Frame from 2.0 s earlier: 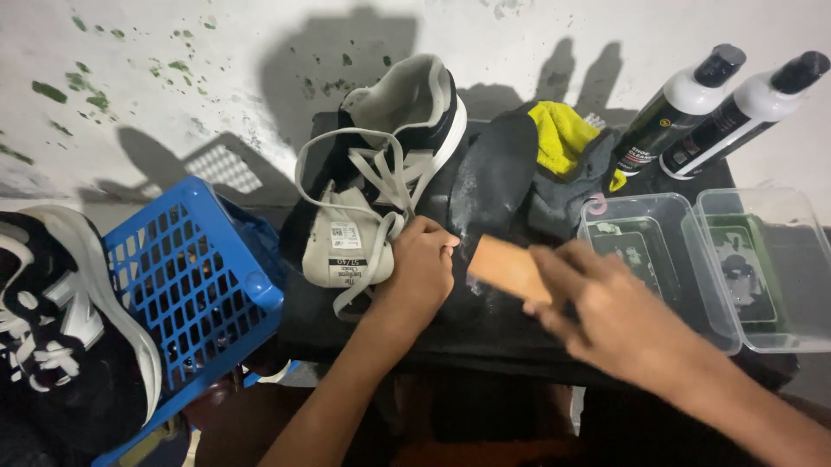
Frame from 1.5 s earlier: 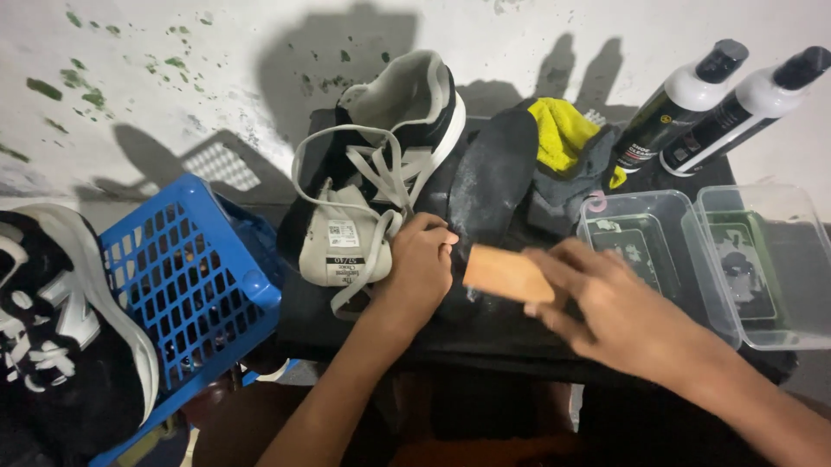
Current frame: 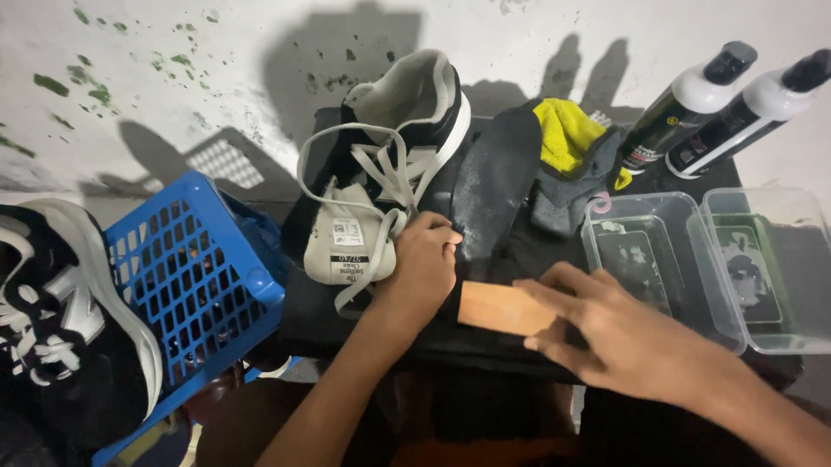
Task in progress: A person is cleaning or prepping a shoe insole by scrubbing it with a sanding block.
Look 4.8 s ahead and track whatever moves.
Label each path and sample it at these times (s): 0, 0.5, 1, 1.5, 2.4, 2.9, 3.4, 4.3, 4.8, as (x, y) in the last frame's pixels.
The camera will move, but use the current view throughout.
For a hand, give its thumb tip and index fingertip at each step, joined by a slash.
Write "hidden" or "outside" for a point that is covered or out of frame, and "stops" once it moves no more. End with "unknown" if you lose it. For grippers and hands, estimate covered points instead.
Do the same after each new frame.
wooden block brush: (505, 309) (516, 283) (499, 306) (502, 273) (505, 263) (495, 298) (504, 272) (498, 292) (487, 318)
right hand: (537, 351)/(515, 287) (542, 326)/(530, 264) (536, 347)/(505, 286) (525, 317)/(518, 251) (522, 302)/(523, 237) (511, 338)/(498, 276) (518, 312)/(521, 244) (517, 333)/(507, 271) (507, 356)/(486, 292)

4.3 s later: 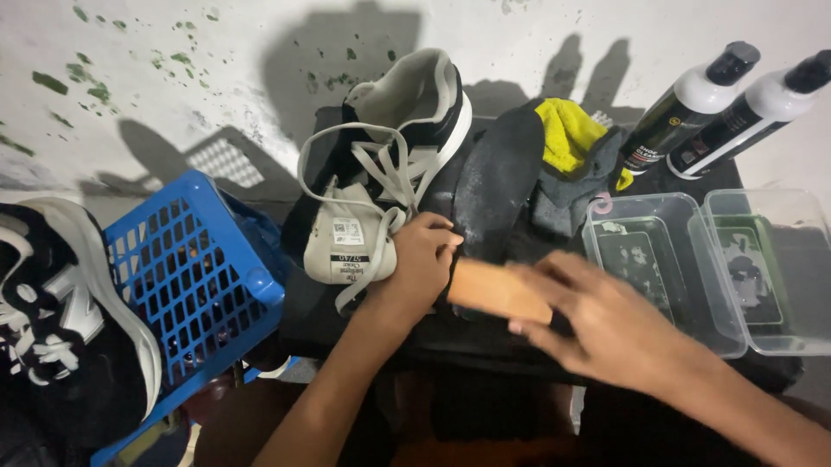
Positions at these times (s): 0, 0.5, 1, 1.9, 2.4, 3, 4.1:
wooden block brush: (500, 292) (489, 318) (504, 282) (504, 290) (523, 260) (735, 190) (589, 247)
black shoe insole: (491, 206) (492, 205) (491, 209) (494, 213) (497, 215) (457, 220) (458, 218)
left hand: (451, 243)/(463, 243) (450, 243)/(462, 245) (449, 242)/(461, 241) (458, 235)/(468, 227) (460, 239)/(471, 227) (431, 248)/(431, 230) (435, 246)/(435, 228)
right hand: (518, 334)/(508, 271) (508, 357)/(488, 292) (520, 319)/(514, 257) (522, 326)/(510, 267) (540, 299)/(544, 235) (731, 220)/(780, 177) (609, 291)/(606, 224)

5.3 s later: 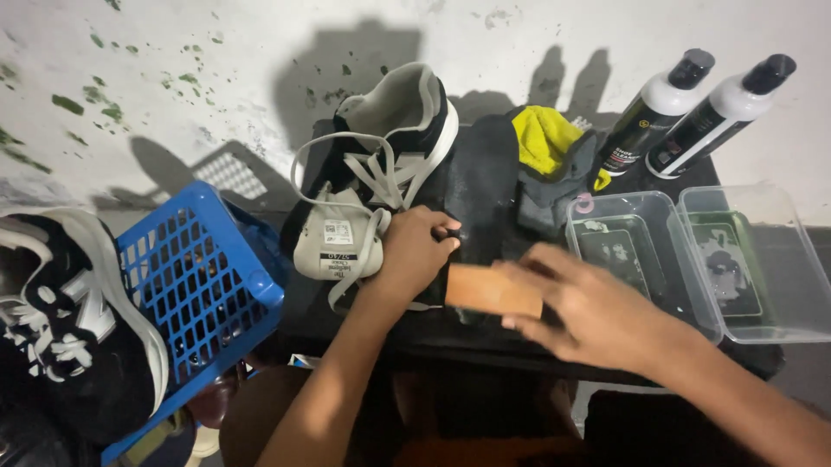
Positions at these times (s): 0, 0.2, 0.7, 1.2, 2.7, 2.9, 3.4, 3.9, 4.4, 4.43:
wooden block brush: (493, 291) (498, 275) (486, 306) (491, 273) (487, 314) (494, 286) (481, 302) (486, 295) stops
right hand: (510, 322)/(496, 268) (514, 306)/(502, 251) (507, 338)/(486, 283) (514, 303)/(503, 255) (510, 343)/(488, 293) (509, 319)/(500, 267) (501, 333)/(484, 282) (500, 332)/(486, 274) (502, 323)/(489, 267) (503, 321)/(491, 265)

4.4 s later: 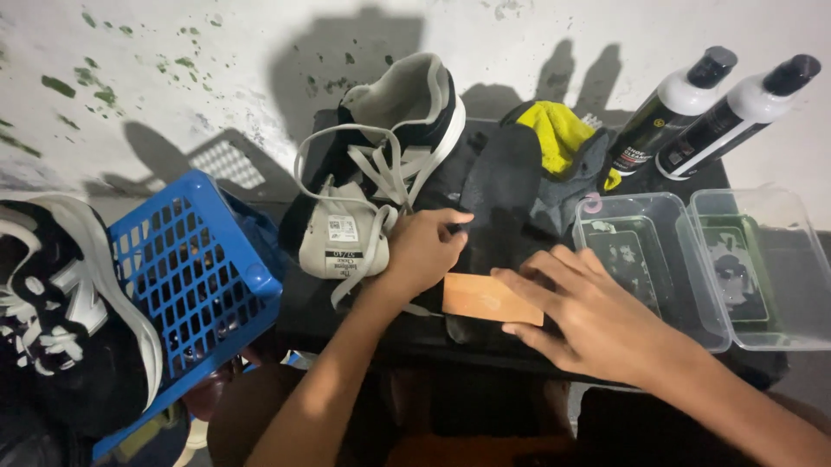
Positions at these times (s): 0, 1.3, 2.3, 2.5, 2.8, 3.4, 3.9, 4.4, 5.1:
wooden block brush: (493, 298) (490, 284) (496, 296) (495, 302) (486, 324) (496, 268) (501, 248) (490, 269) (492, 272)
left hand: (460, 237)/(475, 222) (462, 204)/(471, 223) (462, 205)/(470, 228) (463, 204)/(472, 227) (462, 205)/(471, 224) (462, 203)/(471, 223) (462, 198)/(460, 251) (465, 197)/(471, 219) (466, 198)/(471, 216)
right hand: (510, 327)/(499, 268) (503, 321)/(499, 264) (511, 333)/(502, 279) (511, 335)/(499, 283) (508, 358)/(486, 304) (511, 306)/(509, 245) (514, 287)/(516, 226) (501, 302)/(498, 247) (503, 306)/(497, 248)

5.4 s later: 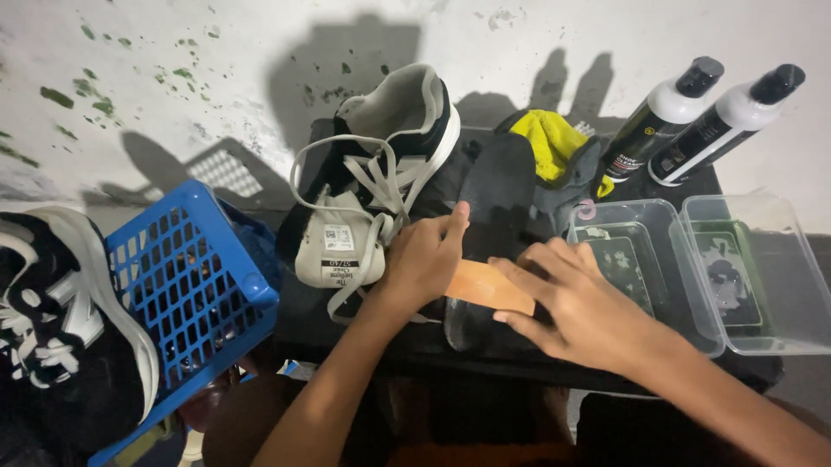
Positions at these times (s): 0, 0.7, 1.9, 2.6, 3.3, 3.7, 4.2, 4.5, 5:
wooden block brush: (490, 287) (498, 283) (497, 280) (495, 285) (493, 305) (500, 308) (508, 281) (508, 292) (498, 329)
left hand: (463, 207)/(469, 222) (467, 207)/(453, 263) (466, 211)/(464, 258) (469, 211)/(459, 263) (469, 214)/(455, 266) (469, 214)/(455, 264) (468, 216)/(468, 248) (470, 217)/(450, 265) (469, 216)/(456, 267)
right hand: (501, 322)/(493, 263) (513, 319)/(507, 258) (512, 320)/(511, 258) (510, 323)/(504, 263) (508, 341)/(495, 285) (520, 347)/(502, 289) (524, 321)/(518, 263) (521, 328)/(511, 271) (519, 366)/(494, 309)

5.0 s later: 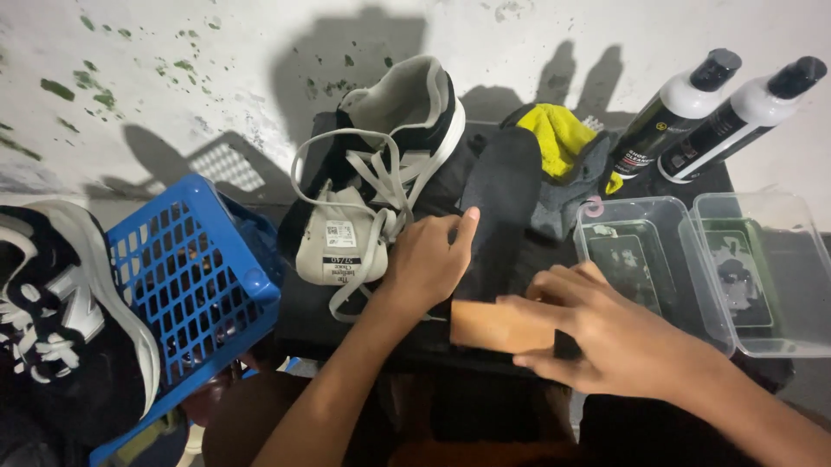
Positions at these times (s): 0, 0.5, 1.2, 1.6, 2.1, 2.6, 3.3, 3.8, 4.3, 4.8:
wooden block brush: (503, 328) (521, 282) (517, 279) (512, 274) (502, 294) (502, 290) (503, 283) (510, 243) (497, 269) (511, 240)
left hand: (474, 213)/(460, 264) (475, 213)/(452, 260) (473, 215)/(455, 263) (474, 212)/(458, 262) (474, 212)/(460, 263) (475, 209)/(465, 264) (478, 208)/(468, 260) (472, 202)/(473, 242) (471, 202)/(460, 253) (470, 201)/(468, 243)
right hand: (523, 365)/(499, 307) (538, 320)/(525, 258) (535, 316)/(522, 256) (529, 310)/(518, 250) (515, 332)/(508, 272) (517, 330)/(506, 269) (515, 318)/(506, 259) (524, 277)/(529, 221) (505, 303)/(505, 246) (522, 275)/(530, 216)

